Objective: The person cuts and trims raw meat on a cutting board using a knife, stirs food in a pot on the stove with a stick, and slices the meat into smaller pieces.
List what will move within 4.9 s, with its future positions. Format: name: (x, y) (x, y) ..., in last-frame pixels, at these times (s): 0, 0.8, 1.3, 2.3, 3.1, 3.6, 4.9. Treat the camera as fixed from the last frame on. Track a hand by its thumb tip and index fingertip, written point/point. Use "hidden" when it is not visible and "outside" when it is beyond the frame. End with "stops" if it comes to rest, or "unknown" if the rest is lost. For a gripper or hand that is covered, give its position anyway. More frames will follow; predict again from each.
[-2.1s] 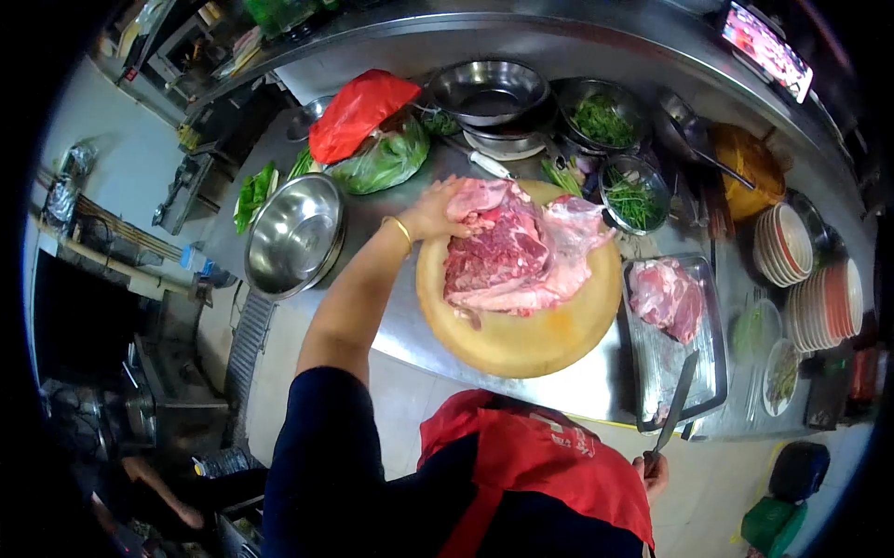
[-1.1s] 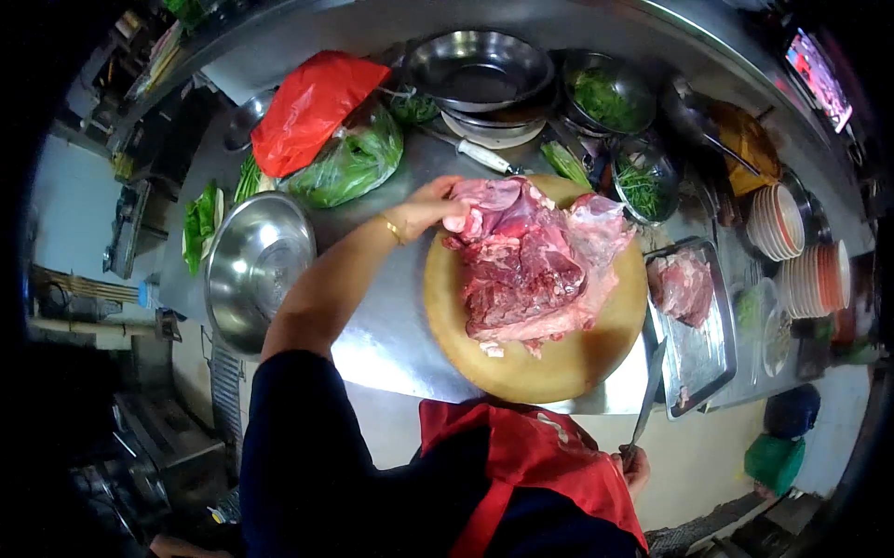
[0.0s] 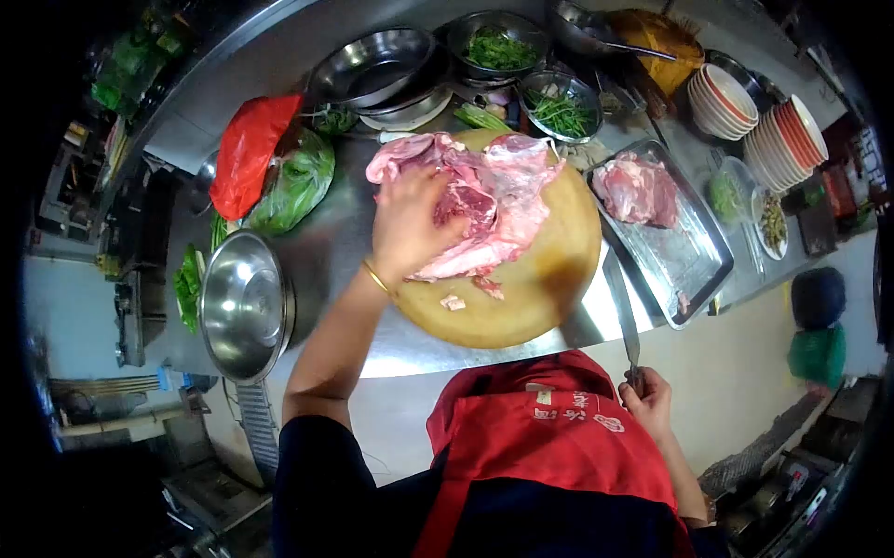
cleaver with wooden handle: (624, 314) (616, 273) (597, 211) (594, 201) hidden hidden hidden
large slab of raw meat: (468, 205) (458, 200) (452, 187) (465, 158) (493, 210) (466, 213) (481, 202)
left hand: (454, 223)/(439, 168) (413, 220)/(390, 205) (403, 205)/(385, 197) (456, 185)/(450, 164) (455, 183)/(436, 157) (423, 203)/(411, 180) (459, 198)/(423, 147)
right hand: (625, 387)/(628, 383) (640, 344)/(642, 332) (564, 250)/(564, 229) (502, 202)/(492, 177) (486, 170)/(475, 123) (468, 191)/(465, 155) (471, 194)/(452, 158)

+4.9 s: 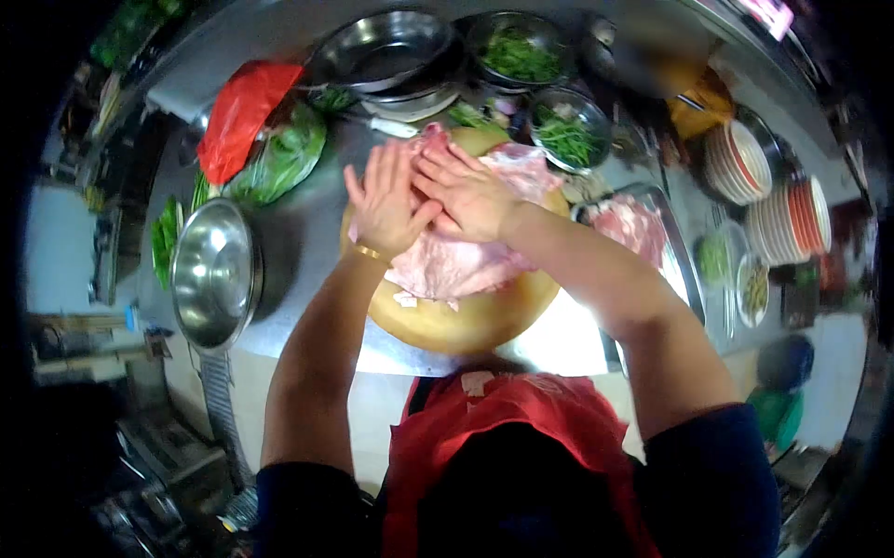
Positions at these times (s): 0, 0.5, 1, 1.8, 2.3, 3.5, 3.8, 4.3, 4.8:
cleaver with wooden handle: hidden (585, 255) (623, 269) (633, 309) (580, 314) (607, 252) (604, 255) (565, 262) (561, 226)
large slab of raw meat: (458, 223) (477, 209) (530, 154) (433, 233) (434, 229) (452, 225) (433, 224) (466, 228) (462, 224)
left hand: (437, 213)/(409, 154) (493, 264)/(501, 232) (501, 137)/(488, 103) (345, 279)/(383, 237) (428, 271)/(422, 253) (469, 163)/(454, 157) (427, 144)/(410, 161) (479, 211)/(465, 175) (488, 273)/(494, 239)
right hand: (449, 213)/(437, 172) (589, 286)/(579, 261) (634, 342)/(634, 307) (641, 376)/(643, 353) (608, 377)/(614, 350) (630, 324)/(630, 300) (625, 327)/(626, 302) (607, 328)/(605, 296) (596, 277)/(590, 247)

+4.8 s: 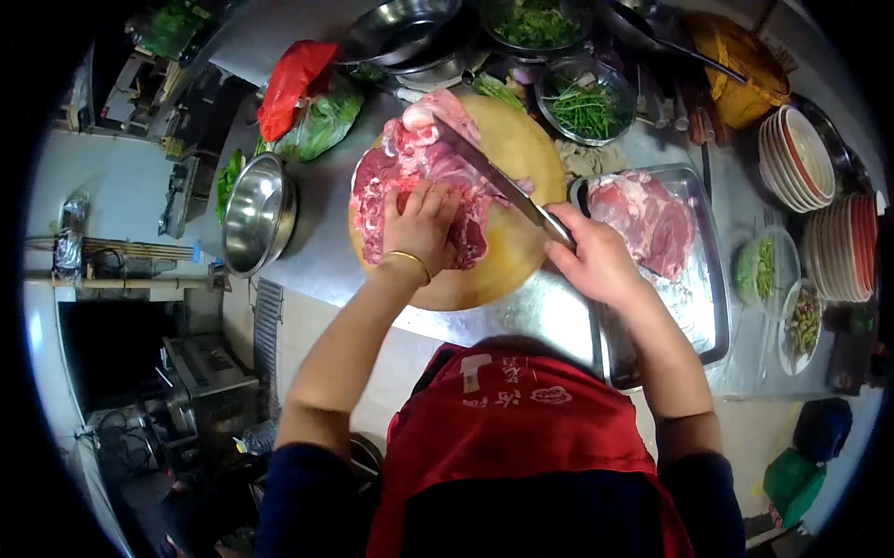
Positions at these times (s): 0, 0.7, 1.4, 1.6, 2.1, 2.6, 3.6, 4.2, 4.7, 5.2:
cleaver with wooden handle: (496, 179) (565, 252) (576, 254) (587, 253) (473, 163) (491, 171) (407, 150) (460, 190) (498, 192) (437, 199)
large slab of raw meat: (426, 179) (444, 181) (418, 189) (420, 179) (409, 147) (409, 123) (381, 111) (358, 172) (389, 208) (386, 203)
left hand: (451, 229)/(460, 196) (439, 259)/(448, 249) (472, 239)/(480, 217) (445, 229)/(455, 213) (364, 139)/(375, 110) (379, 160)/(370, 129) (381, 191)/(373, 166) (375, 242)/(375, 223) (408, 335)/(410, 335) (375, 267)/(348, 252)
right hand: (554, 247)/(551, 212) (609, 336)/(614, 303) (592, 351)/(599, 322) (597, 347)/(608, 324) (519, 228)/(528, 209) (520, 218)/(521, 201) (436, 194)/(435, 169) (452, 234)/(452, 220) (493, 219)/(490, 196) (419, 222)/(412, 201)

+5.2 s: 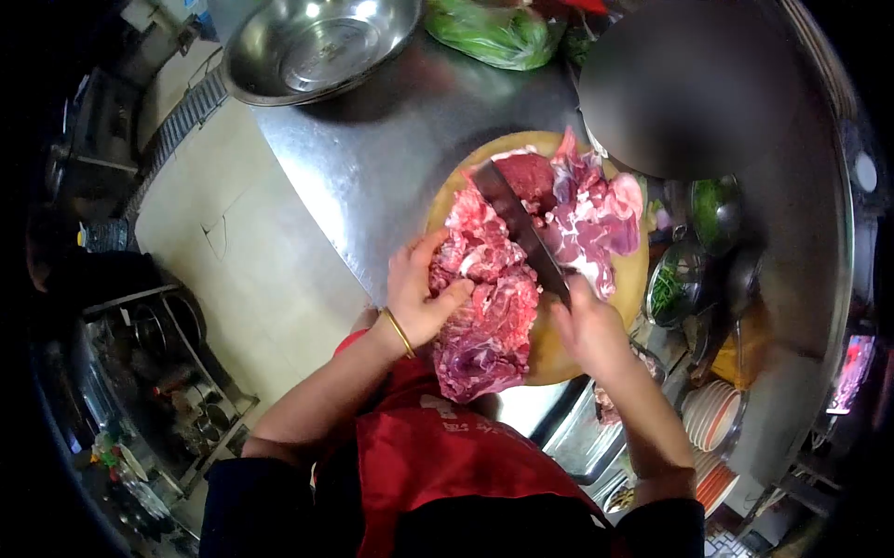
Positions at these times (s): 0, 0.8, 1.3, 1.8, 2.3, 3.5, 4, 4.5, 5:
cleaver with wooden handle: (524, 233) (554, 294) (575, 374) (574, 326) stops
large slab of raw meat: (531, 237) (522, 246) (545, 248) (576, 223) (580, 220) (624, 469) (605, 433) (619, 427) (601, 417)
left hand: (463, 288)/(438, 233) (441, 284)/(430, 246) (448, 245)/(426, 192) (530, 183)/(526, 143) (534, 215)/(566, 186) (669, 452)/(682, 436) (562, 450)/(560, 435) (580, 487)/(583, 479) (564, 438)/(567, 427)
right hand: (554, 303)/(566, 279) (587, 357)/(600, 337) (604, 438)/(605, 417) (630, 259)/(662, 239) (603, 219)/(639, 188) (558, 510)/(580, 533) (562, 494)/(590, 500) (581, 488)/(610, 487) (599, 484)/(605, 477)

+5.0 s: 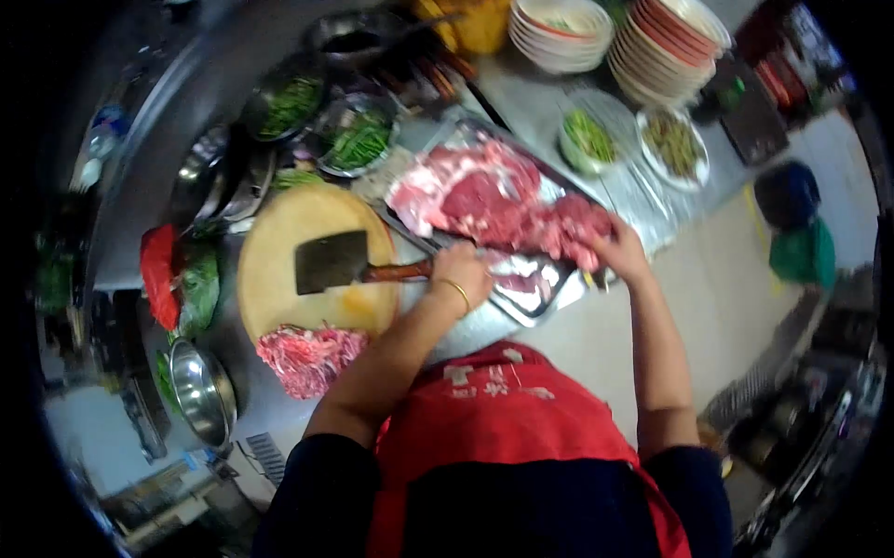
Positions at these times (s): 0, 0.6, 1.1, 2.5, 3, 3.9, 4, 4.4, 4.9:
cleaver with wooden handle: (346, 264) (346, 264) (346, 264) (387, 243) (422, 278) (378, 279) (372, 287) (376, 305) (376, 299)
long bony piece of raw meat: (309, 359) (309, 359) (309, 359) (282, 283) (297, 274) (297, 274) (297, 274) (299, 268) (299, 265)
small red and white meat scrap: hidden hidden hidden (316, 327) (327, 326) (260, 389) stops
left hand: (490, 277)/(483, 268) (472, 299)/(471, 265) (296, 398)/(286, 395) (250, 273)/(253, 254) (324, 333)/(309, 321) (228, 333)/(218, 328) (238, 316)/(230, 306) (291, 306)/(261, 272) (296, 304)/(280, 269)
right hand: (582, 233)/(593, 210) (575, 252)/(596, 218) (484, 327)/(483, 290) (429, 298)/(407, 261) (452, 359)/(453, 321) (410, 357)/(403, 338) (404, 362)/(397, 340) (410, 373)/(399, 349) (412, 370)/(403, 343)

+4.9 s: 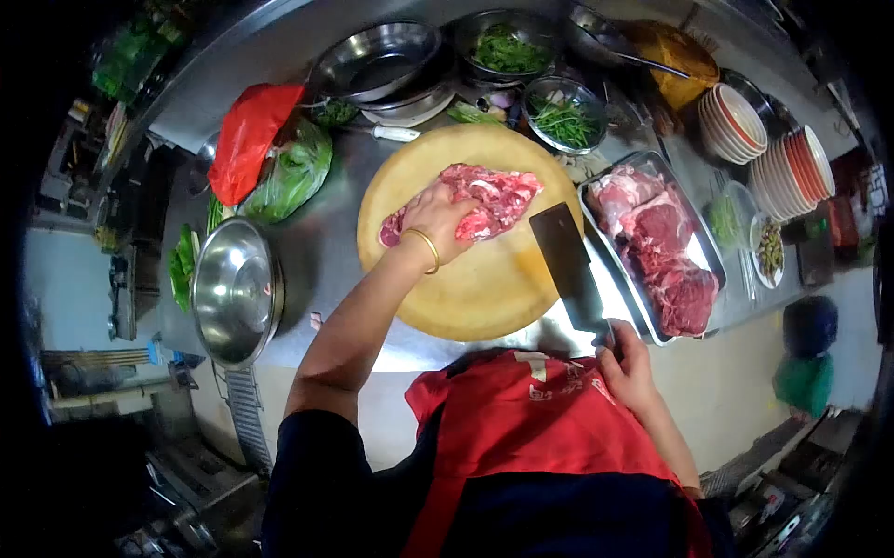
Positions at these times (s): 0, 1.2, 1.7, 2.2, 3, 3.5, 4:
cleaver with wooden handle: (571, 272) (583, 256) (584, 260) (583, 256) (566, 226) (534, 202) (573, 221)
long bony piece of raw meat: (465, 204) (467, 216) (490, 241) (487, 239) (487, 242) (490, 239) (480, 247)
left hand: (468, 241)/(470, 196) (444, 214)/(433, 196) (503, 226)/(519, 193) (505, 216)/(492, 203) (506, 227)/(498, 205) (508, 222)/(501, 208) (476, 255)/(471, 225)
right hand: (603, 350)/(605, 322) (612, 332)/(613, 303) (612, 337)/(613, 312) (623, 327)/(622, 303) (607, 280)/(598, 267) (567, 251)/(563, 237) (618, 287)/(611, 267)

